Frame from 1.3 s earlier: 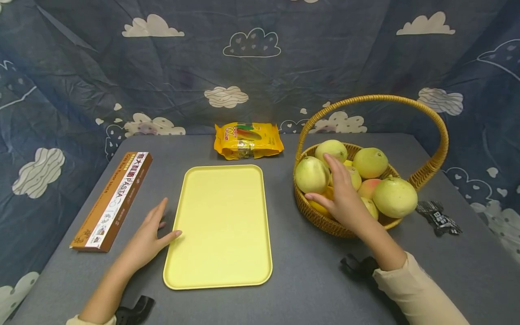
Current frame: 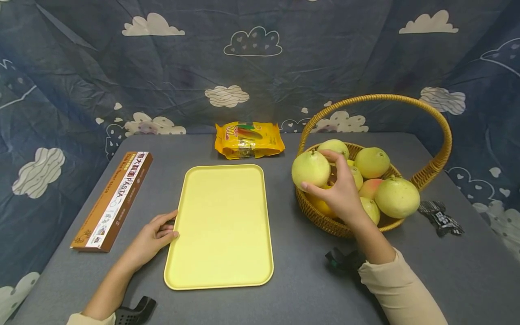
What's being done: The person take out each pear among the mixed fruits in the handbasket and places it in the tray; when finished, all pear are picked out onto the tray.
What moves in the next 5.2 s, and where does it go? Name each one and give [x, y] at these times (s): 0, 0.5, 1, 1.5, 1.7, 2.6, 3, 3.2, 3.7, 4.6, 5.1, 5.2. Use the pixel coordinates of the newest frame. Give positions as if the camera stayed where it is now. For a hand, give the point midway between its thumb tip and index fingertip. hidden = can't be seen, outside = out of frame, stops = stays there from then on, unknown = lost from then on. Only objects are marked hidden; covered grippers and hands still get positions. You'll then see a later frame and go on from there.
yellow-green pear: [311, 171] [251, 166] [222, 176] [211, 175] stops
right hand: [318, 167] [261, 162] [229, 172] [218, 172] [215, 171] [253, 171] [314, 176] [349, 174] [388, 180] [395, 188] [397, 190] [399, 189]

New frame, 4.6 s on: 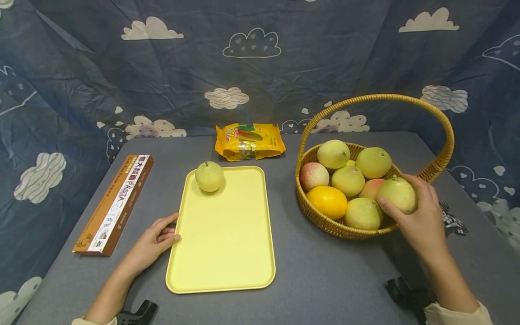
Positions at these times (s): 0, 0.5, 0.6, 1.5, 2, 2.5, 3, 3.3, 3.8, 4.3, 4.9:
yellow-green pear: [396, 198] [398, 197] [399, 195] [275, 165] [242, 169] [244, 175] stops
right hand: [397, 188] [399, 190] [401, 189] [281, 160] [248, 165] [249, 169] [248, 169] [248, 168] [258, 168] [308, 177] [345, 138]

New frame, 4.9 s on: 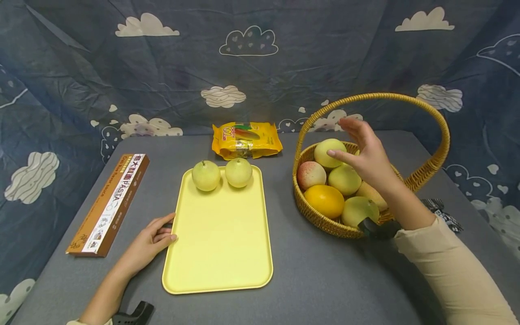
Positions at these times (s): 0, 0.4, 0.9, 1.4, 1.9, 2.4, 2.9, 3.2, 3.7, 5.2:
yellow-green pear: [330, 153] [330, 153] [330, 153] [328, 154] [329, 154] [335, 151] [331, 162] [283, 169] [218, 188] [205, 207]
right hand: [342, 137] [337, 136] [334, 145] [333, 151] [334, 150] [337, 145] [334, 155] [286, 164] [224, 183] [223, 191]

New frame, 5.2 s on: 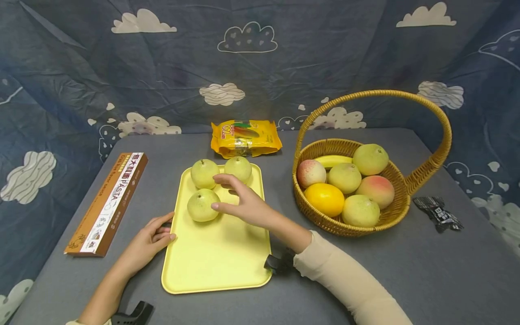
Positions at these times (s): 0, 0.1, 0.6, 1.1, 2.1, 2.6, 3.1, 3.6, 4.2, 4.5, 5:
yellow-green pear: [371, 159] [371, 159] [371, 159] [371, 159] [370, 159] [369, 160] [375, 158] [347, 173] [264, 199] [253, 205] [245, 203]
right hand: [223, 190] [234, 188] [313, 168] [366, 148] [378, 151] [375, 151] [380, 150] [354, 167] [268, 194] [255, 200] [247, 199]

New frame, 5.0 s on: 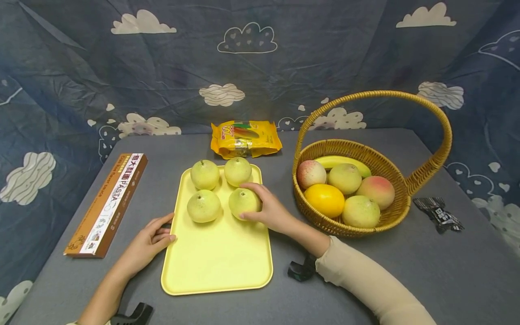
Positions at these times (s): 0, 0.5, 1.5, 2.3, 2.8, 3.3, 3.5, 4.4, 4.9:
yellow-green pear: [361, 211] [361, 211] [361, 211] [361, 211] [360, 213] [360, 212] [363, 209] [296, 219] [238, 243]
right hand: [247, 200] [245, 198] [372, 187] [366, 199] [361, 207] [361, 208] [365, 205] [301, 216] [241, 240]

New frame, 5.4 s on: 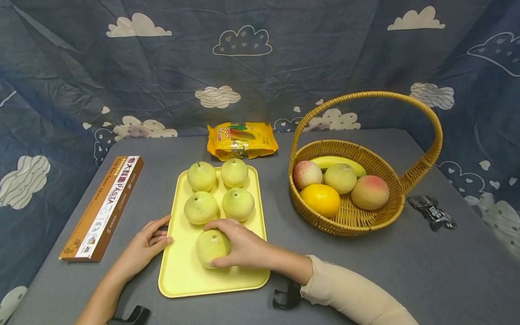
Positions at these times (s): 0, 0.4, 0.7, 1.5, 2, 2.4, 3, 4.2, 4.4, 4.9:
yellow-green pear: [214, 248] [204, 251] stops
yellow-green pear: [340, 179] [340, 179] [340, 179] [340, 179] [340, 179] [340, 179] [340, 179] [344, 172] [346, 169] [320, 189]
right hand: [215, 245] [206, 247] [202, 249] [259, 215] [328, 179] [348, 165] [347, 168] [350, 167] [353, 165] [324, 187]

